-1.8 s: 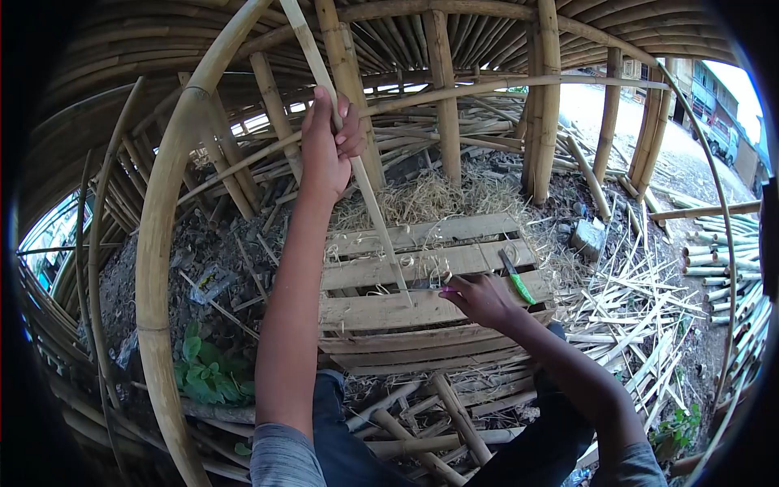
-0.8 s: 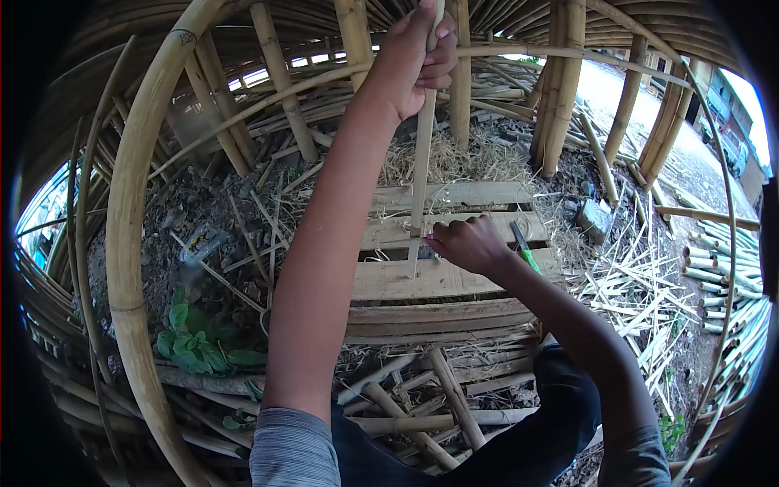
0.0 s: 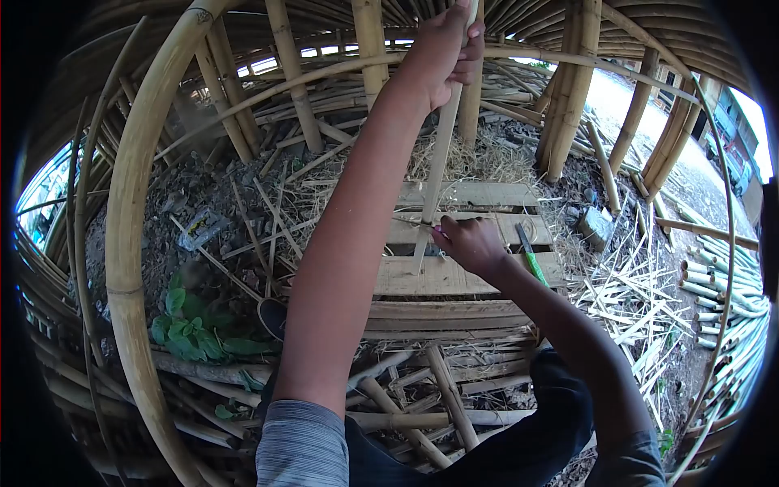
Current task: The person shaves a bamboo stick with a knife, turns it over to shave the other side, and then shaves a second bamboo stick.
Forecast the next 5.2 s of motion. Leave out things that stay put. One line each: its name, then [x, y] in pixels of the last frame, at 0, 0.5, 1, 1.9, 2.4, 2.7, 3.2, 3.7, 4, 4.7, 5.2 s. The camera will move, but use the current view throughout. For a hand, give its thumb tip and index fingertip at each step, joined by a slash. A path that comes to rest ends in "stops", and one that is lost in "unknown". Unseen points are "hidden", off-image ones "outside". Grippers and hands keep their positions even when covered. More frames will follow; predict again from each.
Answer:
long flat pale bamboo strip: [447, 119] [434, 116] [434, 123] [430, 122] [440, 108] [433, 102] [400, 101] [410, 99] stops
knife with pink handle: [435, 228] [434, 228] [436, 222] [434, 219] [446, 195] [437, 230] [429, 239] [429, 212] [430, 222] [432, 202] [436, 214]
left hand: outside/[471, 38] outside/[450, 34] [450, 4]/[462, 39] outside/[451, 35] outside/[458, 36] outside/[443, 35] outside/[400, 33] outside/[412, 32] unknown
right hand: [432, 230]/[447, 228] [430, 233]/[445, 232] [433, 230]/[449, 231] [432, 228]/[449, 227] [443, 199]/[455, 202] [432, 233]/[447, 231] [428, 239]/[447, 236] [428, 219]/[446, 217] [429, 219]/[445, 218] [431, 207]/[447, 207] [438, 211]/[454, 214]

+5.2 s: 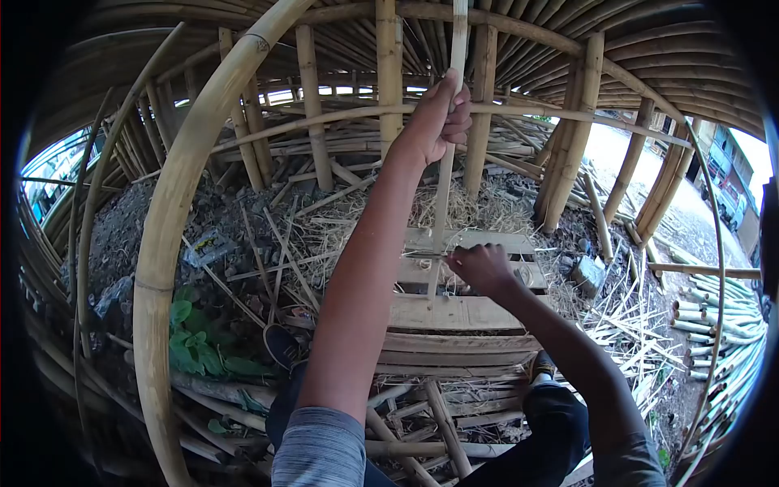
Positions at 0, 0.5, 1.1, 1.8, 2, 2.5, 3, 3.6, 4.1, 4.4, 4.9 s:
long flat pale bamboo strip: [447, 161] [455, 166] [426, 162] [439, 165] [438, 167] [437, 169] [434, 174] [439, 181] [445, 174] [448, 169] [448, 167]
knife with pink handle: [448, 257] [449, 263] [445, 274] [430, 257] [432, 257] [438, 279] [427, 298] [428, 306] [429, 285] [440, 245] [440, 265]
left hand: [451, 66]/[456, 105] [468, 71]/[469, 108] [415, 67]/[426, 102] [455, 71]/[456, 101] [453, 70]/[454, 100] [451, 70]/[453, 101] [448, 72]/[449, 98] [460, 74]/[459, 101] [467, 75]/[467, 105] [463, 72]/[463, 106] [456, 71]/[458, 108]
right hand: [451, 254]/[463, 258] [445, 265]/[457, 267] [446, 282]/[459, 281] [431, 252]/[448, 258] [433, 252]/[449, 259] [433, 287]/[448, 295] [427, 299]/[439, 303] [429, 304]/[442, 305] [429, 287]/[442, 289] [441, 246]/[452, 253] [440, 265]/[454, 267]

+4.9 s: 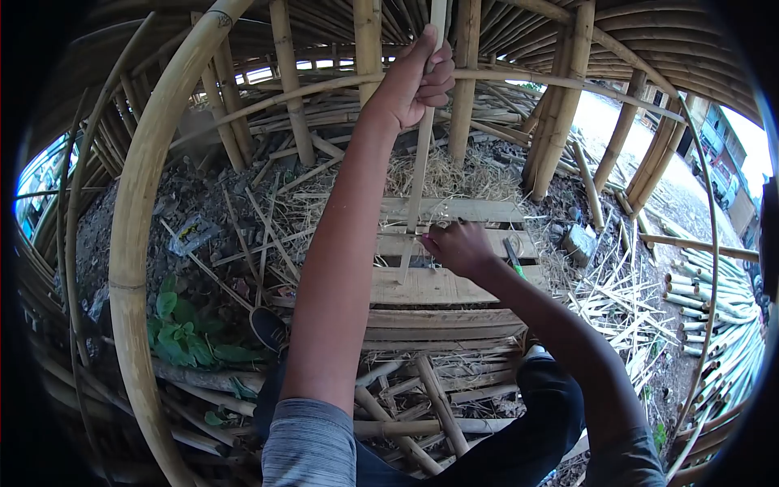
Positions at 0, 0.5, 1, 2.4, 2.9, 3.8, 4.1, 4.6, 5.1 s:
long flat pale bamboo strip: [425, 129] [415, 133] [411, 129] [414, 136] [404, 140] [385, 145] [371, 163] [381, 159] [389, 150]
knife with pink handle: [424, 236] [424, 223] [431, 195] [417, 236] [410, 215] [449, 246] [388, 257] [406, 262] [409, 209]
left hand: [431, 24]/[434, 64] [413, 22]/[420, 63] [409, 20]/[417, 60] [428, 23]/[431, 64] [415, 25]/[421, 60] [402, 42]/[393, 61] [373, 50]/[368, 70] [376, 57]/[375, 76] [385, 50]/[388, 72]
right hand: [423, 236]/[438, 238] [423, 225]/[440, 229] [431, 197]/[447, 210] [419, 232]/[434, 240] [413, 218]/[434, 229] [443, 246]/[439, 258] [390, 268]/[395, 270] [405, 286]/[406, 286] [407, 233]/[405, 238]

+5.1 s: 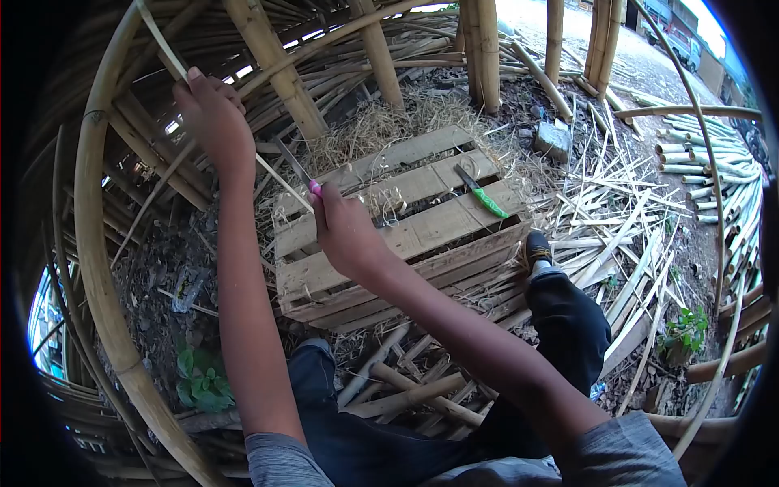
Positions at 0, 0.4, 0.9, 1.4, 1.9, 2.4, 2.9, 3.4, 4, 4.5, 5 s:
long flat pale bamboo strip: [250, 149] [260, 148] [245, 152] [255, 131] [277, 146] [278, 148] [285, 155] [269, 171] [252, 166] [268, 164] [261, 162]
knife with pink handle: [314, 186] [314, 208] [316, 207] [311, 192] [347, 233] [367, 251] [364, 236] [334, 186] [328, 213] [336, 235] [356, 248]
left hand: [194, 70]/[213, 83] [205, 62]/[222, 80] [185, 81]/[206, 91] [210, 57]/[230, 77] [230, 51]/[244, 79] [228, 47]/[250, 69] [237, 40]/[255, 62] [213, 51]/[230, 73] [178, 84]/[203, 93] [201, 66]/[225, 84] [200, 71]/[226, 87]
right hand: [320, 211]/[324, 216] [320, 230]/[328, 232] [318, 206]/[322, 217] [312, 208]/[319, 223] [345, 237]/[353, 246] [370, 253]/[376, 261] [367, 240]/[374, 250] [334, 204]/[340, 202] [331, 220]/[339, 226] [337, 247]/[341, 242] [357, 260]/[362, 259]

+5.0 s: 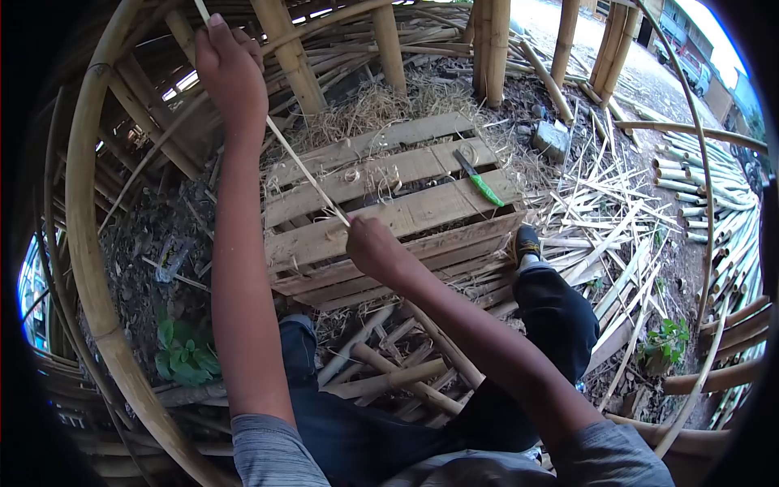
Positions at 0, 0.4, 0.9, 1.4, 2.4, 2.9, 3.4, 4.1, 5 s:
long flat pale bamboo strip: [267, 119] [267, 118] [278, 117] [264, 122] [423, 22] [538, 98] [603, 80] [281, 23] [292, 27]
knife with pink handle: [349, 222] [336, 184] [348, 233] [362, 232] [695, 167] [740, 122] hidden outside hidden
left hand: [218, 20]/[242, 41] [218, 14]/[238, 35] [239, 6]/[256, 29] [209, 24]/[232, 49] [335, 72]/[351, 77] [334, 133]/[326, 112] [395, 176]/[395, 170] [304, 61]/[317, 77] [298, 71]/[309, 89]
right hand: [350, 233]/[354, 233] [340, 203]/[341, 207] [346, 252]/[348, 247] [361, 249]/[365, 250] [685, 139]/[689, 148] [724, 103]/[726, 101] unknown

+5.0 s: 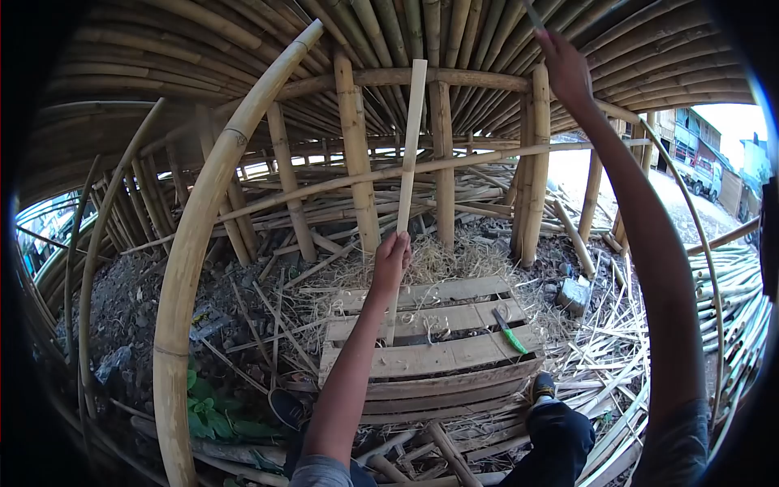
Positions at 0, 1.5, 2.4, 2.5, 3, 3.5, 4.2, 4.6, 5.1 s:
long flat pale bamboo strip: [405, 197] [384, 192] [388, 205] [395, 197] [403, 204] [391, 196] [399, 191] [408, 194] [398, 192]
knife with pink handle: [542, 32] [414, 147] [400, 153] [407, 126] [408, 165] [406, 155] [416, 138] [404, 238] [407, 200]
left hand: [404, 233]/[408, 249] [401, 76]/[402, 69] [409, 80]/[413, 76] [414, 77]/[416, 72] [426, 82]/[430, 76] [408, 76]/[412, 71] [420, 78]/[422, 75] [428, 81]/[431, 78] [415, 79]/[418, 72]
right hand: [539, 30]/[542, 41] [416, 153]/[428, 151] [409, 154]/[412, 149] [414, 156]/[411, 150] [407, 176]/[418, 171] [413, 170]/[424, 178] [413, 163]/[423, 163] [412, 241]/[423, 240] [410, 210]/[422, 222]

